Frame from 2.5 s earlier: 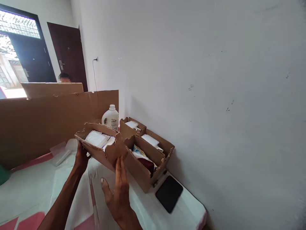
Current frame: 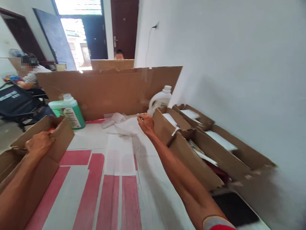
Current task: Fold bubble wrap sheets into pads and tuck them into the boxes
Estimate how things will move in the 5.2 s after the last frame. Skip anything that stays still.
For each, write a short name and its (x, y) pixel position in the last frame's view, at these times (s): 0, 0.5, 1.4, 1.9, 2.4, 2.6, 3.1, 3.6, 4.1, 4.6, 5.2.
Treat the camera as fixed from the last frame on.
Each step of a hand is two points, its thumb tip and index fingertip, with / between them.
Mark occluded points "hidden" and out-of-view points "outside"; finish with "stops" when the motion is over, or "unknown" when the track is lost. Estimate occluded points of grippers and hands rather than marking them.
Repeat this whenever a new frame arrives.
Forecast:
cardboard box with red snack bags: hidden hidden (116, 156) (118, 164) stops
clear bubble wrap sheet: (131, 126) (142, 140) (201, 217) outside outside outside outside outside outside (129, 229) outside

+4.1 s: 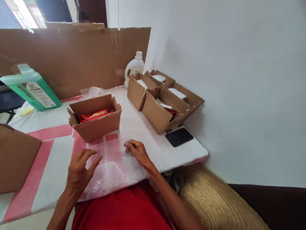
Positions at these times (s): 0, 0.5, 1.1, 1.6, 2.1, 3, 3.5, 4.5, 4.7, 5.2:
clear bubble wrap sheet: (111, 167) (114, 162) (116, 165) (115, 171) (113, 159) (114, 154) (113, 154) (113, 156) (117, 155) (118, 155)
left hand: (99, 157)/(96, 153) (107, 161)/(105, 147) (105, 165)/(95, 148) (90, 194)/(97, 178) (90, 178)/(92, 175) (101, 177)/(103, 166) (103, 172)/(105, 163) (108, 174)/(105, 159) (108, 176)/(108, 165) (111, 164)/(109, 159)
right hand: (126, 143)/(125, 149) (93, 168)/(96, 146) (123, 149)/(127, 133) (139, 187)/(132, 163) (136, 159)/(136, 161) (110, 179)/(112, 160) (128, 160)/(129, 144) (114, 173)/(113, 173) (124, 172)/(119, 171) (128, 160)/(125, 164)

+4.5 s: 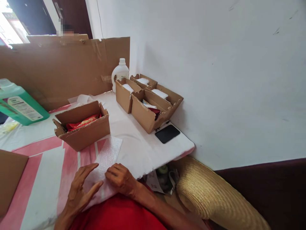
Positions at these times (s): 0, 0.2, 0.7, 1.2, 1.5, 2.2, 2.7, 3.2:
clear bubble wrap sheet: (105, 161) (109, 160) (110, 160) (111, 157) (110, 158) (112, 162) (110, 163) (112, 159)
left hand: (100, 180)/(97, 166) (101, 182)/(100, 171) (104, 169)/(102, 165) (107, 177)/(108, 168) (103, 176)/(108, 164) (104, 162)/(103, 156) (112, 172)/(113, 158) (104, 163)/(113, 155)
right hand: (107, 178)/(106, 179) (116, 175)/(111, 175) (120, 164)/(118, 168) (120, 162)/(118, 160) (118, 173)/(114, 163) (121, 157)/(121, 151) (111, 171)/(109, 155) (118, 159)/(115, 160)

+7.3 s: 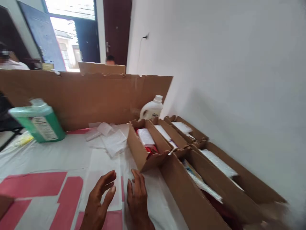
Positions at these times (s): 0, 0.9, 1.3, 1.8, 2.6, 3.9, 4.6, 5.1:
cardboard box with slim red packets: (4, 206) (46, 212) (64, 214) (100, 219) stops
clear bubble wrap sheet: (114, 141) (110, 140) (124, 168) outside outside outside outside outside
right hand: (131, 179)/(131, 167) (120, 136)/(117, 138) (146, 160)/(142, 162) outside outside outside outside outside

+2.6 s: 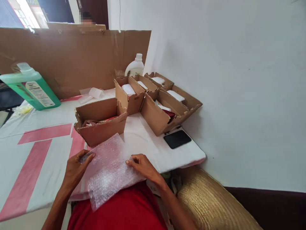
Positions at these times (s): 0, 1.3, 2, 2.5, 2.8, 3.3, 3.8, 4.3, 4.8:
clear bubble wrap sheet: (108, 170) (110, 169) (110, 172) (110, 162) (110, 161) (111, 159) (110, 159) (118, 162) (119, 166)
left hand: (95, 154)/(92, 158) (100, 179)/(93, 158) (88, 190)/(94, 181) (92, 166)/(91, 166) (92, 163)/(90, 164) (107, 176)/(109, 165) (105, 172)/(108, 162) (116, 179)/(116, 169) (106, 180)/(115, 174)
right hand: (126, 162)/(134, 167) (119, 165)/(121, 143) (133, 175)/(128, 169) (131, 159)/(130, 164) (129, 156)/(131, 161) (129, 156)/(130, 159) (122, 169)/(124, 152) (120, 172)/(117, 171) (132, 171)/(123, 167)

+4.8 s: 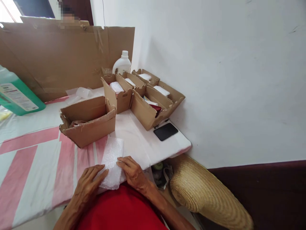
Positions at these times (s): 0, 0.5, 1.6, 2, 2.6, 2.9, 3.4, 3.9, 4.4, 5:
clear bubble wrap sheet: (112, 164) (113, 167) (116, 166) (117, 161) (117, 154) (117, 157) (117, 157) (116, 153) (119, 148) (118, 148)
left hand: (99, 179)/(108, 172) (100, 181)/(109, 174) (108, 180)/(115, 175) (109, 171)/(113, 167) (112, 160)/(110, 166) (114, 163)/(112, 164) (112, 167)/(113, 162) (109, 163)/(111, 155) (119, 160)/(120, 146) (111, 154)/(120, 144)
right hand: (125, 166)/(116, 163) (118, 140)/(117, 142) (122, 153)/(117, 152) (126, 176)/(120, 162) (126, 160)/(125, 161) (128, 164)/(126, 169) (125, 169)/(121, 165) (123, 158)/(122, 156) (124, 142)/(125, 136) (122, 152)/(118, 145)

